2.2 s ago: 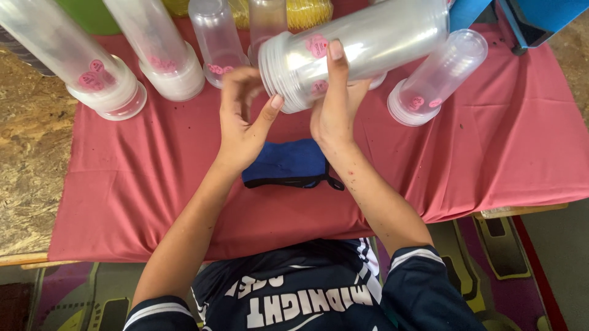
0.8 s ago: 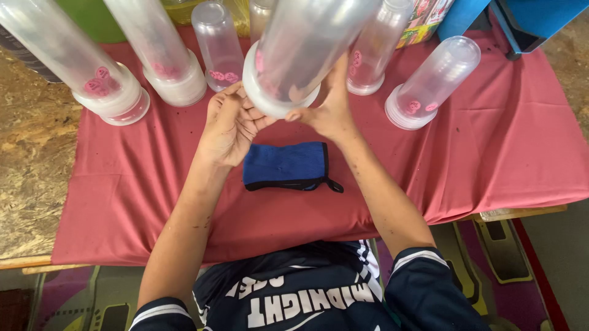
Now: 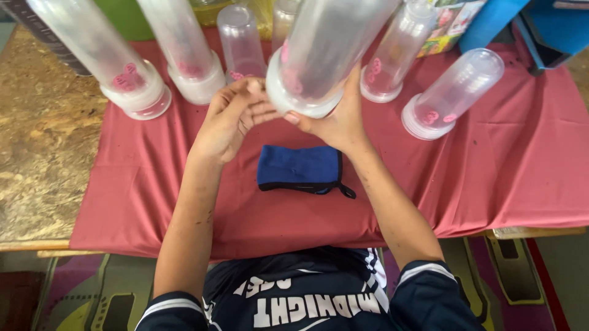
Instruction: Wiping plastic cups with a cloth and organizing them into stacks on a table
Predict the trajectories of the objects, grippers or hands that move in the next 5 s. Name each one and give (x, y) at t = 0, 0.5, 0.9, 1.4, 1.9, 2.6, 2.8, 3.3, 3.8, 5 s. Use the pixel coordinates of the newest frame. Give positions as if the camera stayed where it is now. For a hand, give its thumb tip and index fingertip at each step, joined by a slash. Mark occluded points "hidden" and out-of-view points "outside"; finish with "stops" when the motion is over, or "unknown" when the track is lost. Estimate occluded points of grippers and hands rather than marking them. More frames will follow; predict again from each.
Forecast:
tall stack of clear plastic cups: (322, 51) (251, 70) (202, 95) (148, 96) (108, 80) (124, 79) stops
tall stack of clear plastic cups: (99, 53) (96, 48) (74, 52) outside (14, 117) (150, 44) (188, 37) (295, 75) (311, 83) (320, 91)
left hand: (256, 88)/(270, 87) (149, 72)/(73, 68) (129, 69)/(62, 72) (51, 70)/outside (6, 99)/outside (190, 80)/(160, 75) (231, 89)/(192, 50) (274, 129)/(251, 66) (292, 138)/(255, 59) (291, 152)/(273, 92)
right hand: (287, 113)/(339, 48) (258, 146)/(268, 86) (218, 159)/(216, 121) (174, 151)/(181, 92) (153, 131)/(156, 88) (255, 108)/(243, 102) (266, 108)/(257, 111) (298, 81)/(333, 37) (335, 54)/(354, 44) (351, 61)/(360, 40)

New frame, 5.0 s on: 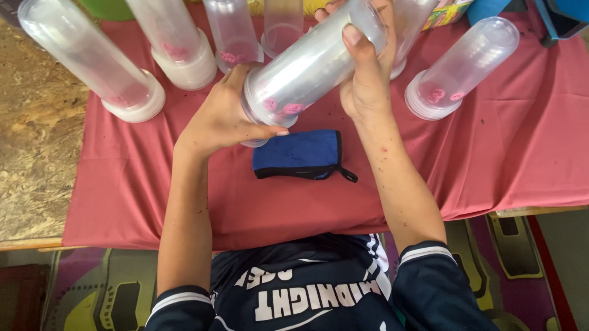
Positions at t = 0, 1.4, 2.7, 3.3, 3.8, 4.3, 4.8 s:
tall stack of clear plastic cups: (313, 66) (136, 19) hidden (278, 39) (276, 40) (260, 41) (195, 29)
short stack of clear plastic cups: hidden (288, 69) (301, 103) stops
clear plastic cup: hidden hidden (369, 2) (372, 3) (347, 4) (314, 32) (300, 41)
left hand: (286, 135)/(264, 70) (191, 48)/outside outside (299, 85)/(265, 68) (300, 90)/(263, 68) (289, 89)/(254, 61) (237, 58)/(191, 17)
right hand: (347, 31)/(356, 7) (267, 65)/(288, 12) (373, 20)/outside (383, 14)/outside (354, 21)/(366, 0) (318, 80)/(327, 40) (293, 106)/(312, 66)

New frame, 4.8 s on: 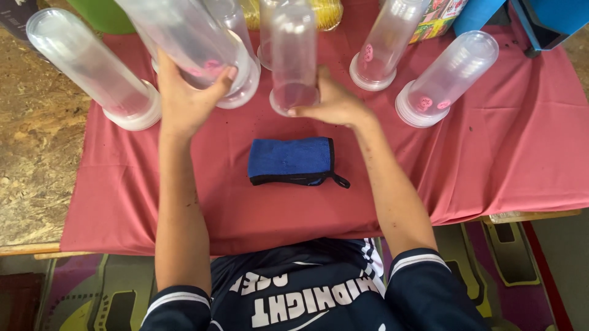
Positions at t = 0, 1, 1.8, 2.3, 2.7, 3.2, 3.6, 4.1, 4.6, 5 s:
tall stack of clear plastic cups: (195, 41) (265, 41) (300, 50) (299, 55) (281, 57) (271, 48) (268, 46) (270, 35) (267, 44) (264, 49)
left hand: (234, 68)/(192, 30) (290, 100)/(247, 72) (285, 113)/(266, 76) (272, 117)/(277, 87) (250, 113)/(270, 83) (254, 105)/(263, 67) (260, 104)/(259, 68) (277, 102)/(233, 55) (266, 108)/(245, 61) (255, 106)/(258, 68)
right hand: (288, 114)/(306, 77) (280, 68)/(306, 7) (302, 32)/(300, 25) (296, 41)/(287, 26) (277, 29)/(261, 1) outside outside (252, 11)/outside (252, 20)/outside outside

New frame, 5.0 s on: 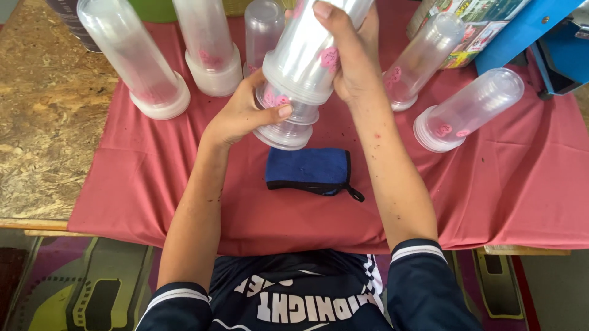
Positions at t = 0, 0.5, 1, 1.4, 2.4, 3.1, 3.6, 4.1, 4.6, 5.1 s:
tall stack of clear plastic cups: (308, 55) (271, 75) (226, 72) (191, 66) (259, 53) (178, 113) (125, 116) stops
short stack of clear plastic cups: hidden hidden (292, 78) (262, 92) (274, 124) hidden hidden hidden hidden hidden
clear plastic cup with pink sticker: hidden hidden hidden hidden hidden (337, 48) (339, 70) (297, 46) (304, 69) (311, 84)
blue cloth with black trim: (307, 171) (307, 171) (307, 171) (307, 171) (307, 171) (307, 171) (307, 171) (307, 171) (300, 164) (381, 70)
left hand: (291, 109)/(295, 72) (262, 97)/(270, 64) (200, 99)/(225, 57) (169, 95)/(198, 41) (290, 82)/(237, 48) (226, 156)/(167, 130) (189, 145)/(122, 143) (295, 55)/(285, 39) (311, 94)/(303, 38) (292, 62)/(312, 53)
right hand: (320, 8)/outside outside (274, 101)/(305, 42) (250, 120)/(267, 58) unknown

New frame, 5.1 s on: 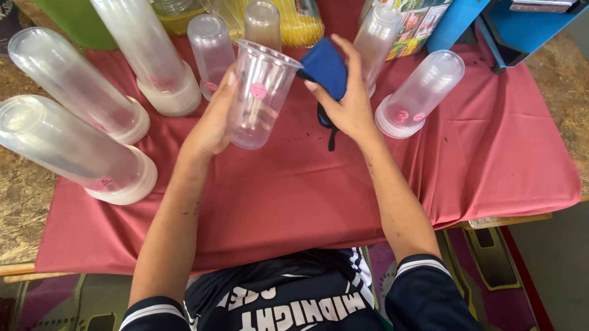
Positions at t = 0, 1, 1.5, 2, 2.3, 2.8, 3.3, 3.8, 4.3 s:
clear plastic cup with pink sticker: (260, 94) (266, 85) (269, 95) (261, 114) (262, 106) (256, 96) (254, 92) (262, 96) (256, 105)
blue cloth with black trim: (324, 72) (271, 121) (260, 139) (286, 110) (282, 109) (274, 121) (259, 144) (263, 134) (278, 106)
left hand: (233, 75)/(257, 63) (249, 77)/(262, 72) (249, 87)/(263, 82) (266, 104)/(269, 92) (254, 95)/(253, 79) (241, 80)/(255, 73) (249, 90)/(256, 72) (239, 77)/(267, 72) (248, 75)/(253, 80)
right hand: (309, 83)/(333, 40) (266, 139)/(263, 105) (257, 157)/(246, 121) (279, 133)/(283, 87) (277, 138)/(282, 89) (270, 145)/(268, 102) (257, 167)/(247, 127) (257, 156)/(252, 116) (268, 129)/(279, 82)

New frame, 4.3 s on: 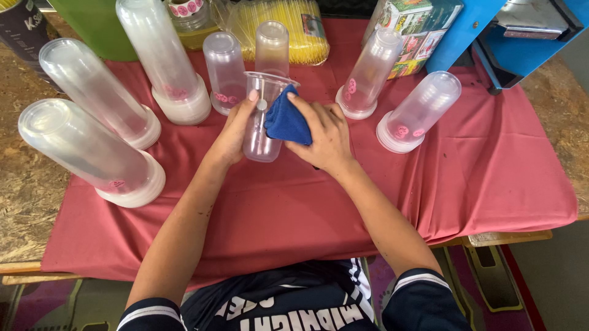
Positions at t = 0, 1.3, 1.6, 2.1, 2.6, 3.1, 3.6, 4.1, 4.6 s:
clear plastic cup with pink sticker: (266, 117) (263, 111) (263, 107) (271, 114) (274, 113) (273, 121) (274, 126) (268, 124) (271, 128)
blue cloth with black trim: (288, 118) (275, 133) (269, 144) (267, 154) (272, 146) (280, 135) (293, 122) (298, 120) (292, 126)
left hand: (261, 89)/(264, 94) (239, 84)/(263, 85) (245, 81)/(264, 87) (255, 81)/(264, 86) (258, 92)/(271, 93) (257, 98)/(274, 93) (265, 89)/(277, 94) (268, 94)/(270, 94) (278, 99)/(279, 96)
right hand: (278, 140)/(290, 96) (274, 151)/(271, 118) (271, 163)/(261, 126) (267, 171)/(255, 141) (272, 162)/(262, 131) (280, 149)/(272, 119) (289, 139)/(287, 105) (293, 136)/(294, 103) (286, 140)/(285, 108)

